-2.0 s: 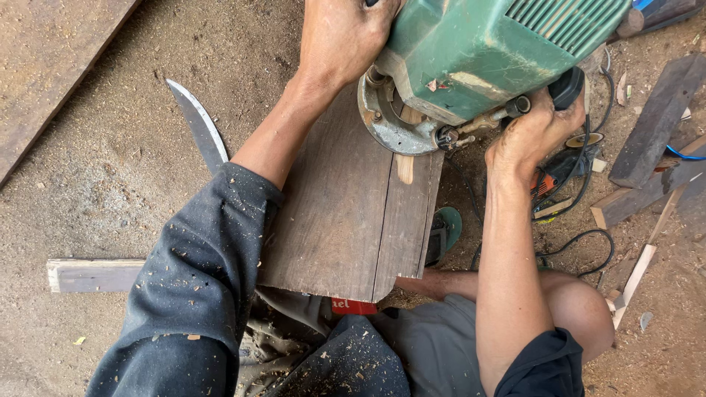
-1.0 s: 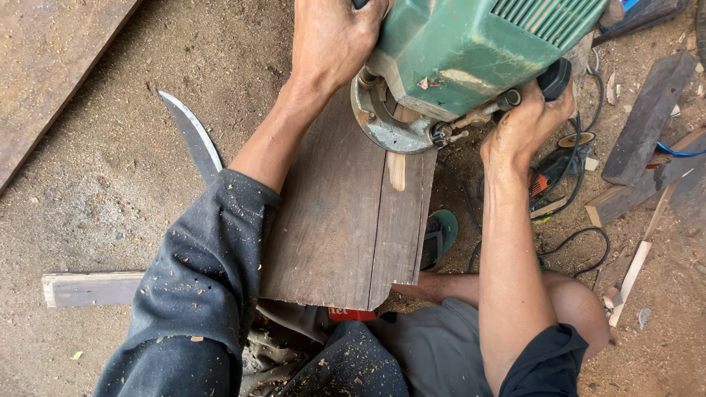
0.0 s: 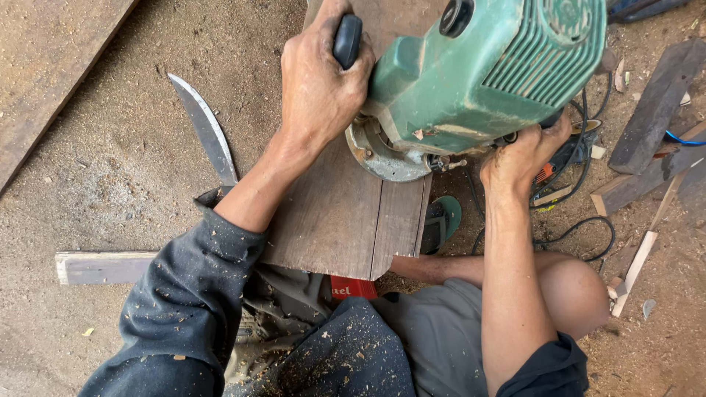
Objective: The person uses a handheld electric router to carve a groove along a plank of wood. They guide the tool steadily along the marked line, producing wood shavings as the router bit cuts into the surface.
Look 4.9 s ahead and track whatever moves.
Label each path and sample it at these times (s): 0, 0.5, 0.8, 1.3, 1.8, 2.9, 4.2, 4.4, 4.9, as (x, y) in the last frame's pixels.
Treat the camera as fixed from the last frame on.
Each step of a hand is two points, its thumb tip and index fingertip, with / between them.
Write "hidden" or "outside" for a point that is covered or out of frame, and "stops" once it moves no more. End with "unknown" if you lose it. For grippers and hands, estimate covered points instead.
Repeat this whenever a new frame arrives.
green electric router: (458, 94) (458, 96) (457, 96) (456, 108) (461, 95) (459, 99) (466, 84) (465, 86) (464, 80)
left hand: (363, 37)/(356, 16) (366, 40)/(354, 31) (368, 39)/(358, 29) (371, 45)/(364, 32) (375, 32)/(366, 20) (378, 38)/(368, 29) (385, 20)/(377, 11) (384, 21)/(375, 10) (386, 17)/(373, 18)
right hand: (524, 108)/(525, 103) (529, 110)/(529, 97) (529, 115)/(528, 101) (526, 142)/(531, 130) (518, 128)/(528, 117) (519, 123)/(525, 113) (518, 121)/(528, 110) (520, 120)/(529, 110) (524, 116)/(532, 107)

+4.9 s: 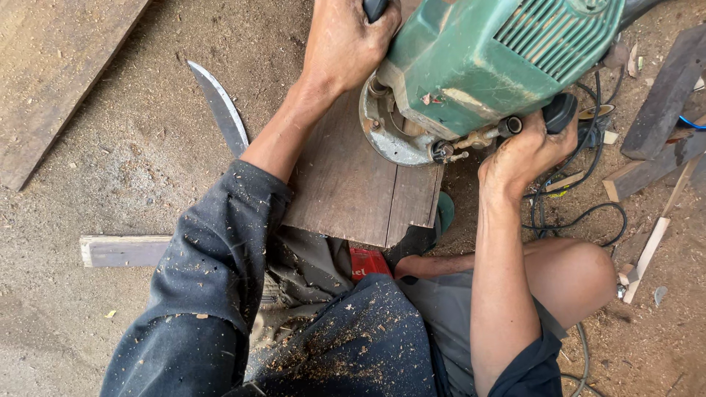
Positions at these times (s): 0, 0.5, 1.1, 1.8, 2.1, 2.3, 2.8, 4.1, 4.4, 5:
green electric router: (470, 68) (470, 63) (470, 89) (470, 82) (472, 82) (471, 83) (469, 82) (479, 74) (478, 83) (481, 46)
left hand: (392, 6)/(380, 7) outside/(380, 7) (385, 28)/(378, 20) unknown
right hand: (531, 104)/(539, 95) (535, 91)/(541, 81) (526, 121)/(541, 99) (531, 112)/(544, 93) (533, 109)/(542, 97) (535, 106)/(544, 93) (539, 96)/(542, 86) (536, 105)/(540, 89) (538, 111)/(542, 99) (549, 72)/(548, 76)

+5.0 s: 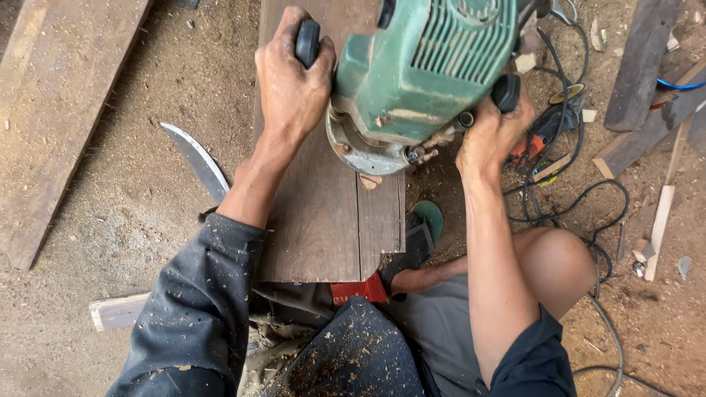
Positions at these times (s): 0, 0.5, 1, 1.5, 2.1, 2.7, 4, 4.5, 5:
green electric router: (410, 79) (417, 89) (420, 101) (409, 69) (419, 91) (409, 59) (402, 48) stops
left hand: (321, 39)/(315, 28) (330, 46)/(319, 43) (335, 56)/(326, 51) (320, 30)/(312, 19) (327, 50)/(319, 46) (314, 19)/outside (309, 7)/(301, 1) outside/(302, 18) outside/(303, 19)
right hand: (484, 88)/(483, 92) (483, 105)/(483, 100) (487, 120)/(490, 96) (480, 83)/(481, 84) (487, 101)/(486, 98) (482, 74)/(485, 79) (478, 60)/(482, 65) (481, 52)/(483, 51) (481, 52)/(482, 52)

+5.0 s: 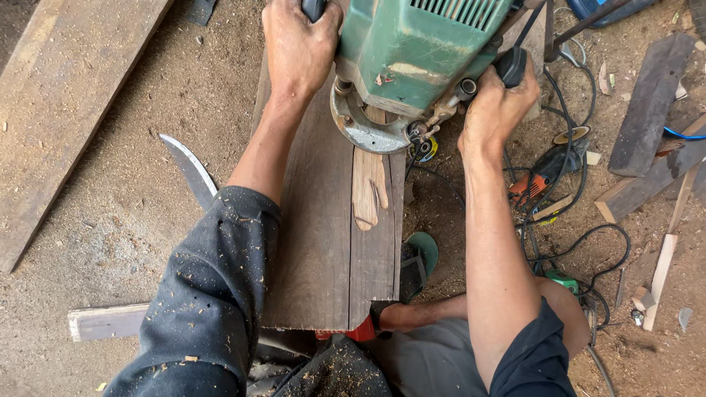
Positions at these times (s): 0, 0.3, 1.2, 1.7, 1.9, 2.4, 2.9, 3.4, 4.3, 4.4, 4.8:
green electric router: (414, 57) (417, 63) (421, 70) (422, 71) (423, 73) (423, 71) (423, 72) (423, 74) (421, 64) (427, 67) (428, 73)
left hand: (330, 4)/(319, 25) (332, 8)/(320, 32) (333, 17)/(324, 36) (336, 18)/(325, 24) (337, 19)/(328, 17) (338, 20)/(331, 11) (339, 22)/(332, 11) (341, 26)/(332, 22) (339, 13)/(332, 2) (341, 18)/(334, 4) (342, 24)/(334, 20)
right hand: (487, 72)/(488, 71) (491, 75)/(492, 77) (490, 90)/(492, 92) (492, 94)/(496, 95) (493, 95)/(497, 97) (492, 94)/(497, 98) (491, 96)/(494, 101) (490, 99)/(490, 94) (492, 85)/(494, 89) (491, 88)/(494, 89) (493, 96)/(495, 82)

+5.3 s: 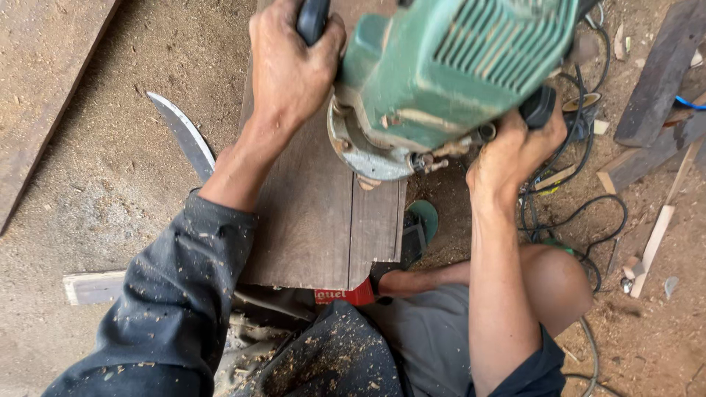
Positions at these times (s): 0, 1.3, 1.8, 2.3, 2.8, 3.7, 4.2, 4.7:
green electric router: (432, 77) (438, 84) (435, 80) (438, 82) (440, 85) (439, 87) (437, 95) (436, 79)
left hand: (332, 18)/(320, 20) (342, 31)/(329, 24) (338, 26)/(329, 15) (342, 27)/(330, 22) (343, 30)/(335, 28) (343, 36)/(335, 32) (341, 38)/(334, 37) (342, 22)/(335, 5)
right hand: (507, 100)/(510, 95) (511, 104)/(512, 95) (508, 100)/(512, 108) (509, 101)/(510, 97) (508, 104)/(509, 96) (507, 112)/(512, 90) (508, 116)/(512, 91) (510, 98)/(511, 92)

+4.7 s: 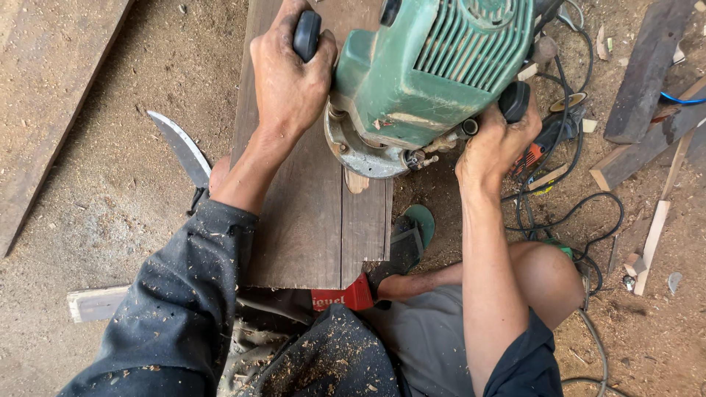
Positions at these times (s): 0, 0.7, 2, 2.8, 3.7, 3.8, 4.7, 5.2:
green electric router: (417, 83) (419, 88) (418, 87) (423, 95) (424, 98) (426, 93) (426, 87) (429, 88)
left hand: (323, 34)/(315, 18) (326, 41)/(315, 35) (327, 40)/(318, 39) (330, 50)/(319, 49) (336, 51)/(326, 49) (335, 48)/(325, 46) stops
right hand: (490, 97)/(491, 92) (487, 104)/(489, 95) (488, 110)/(489, 88) (490, 108)/(492, 113) (495, 108)/(496, 93) (495, 106)/(497, 95) (491, 105)/(492, 91) (494, 111)/(493, 89)

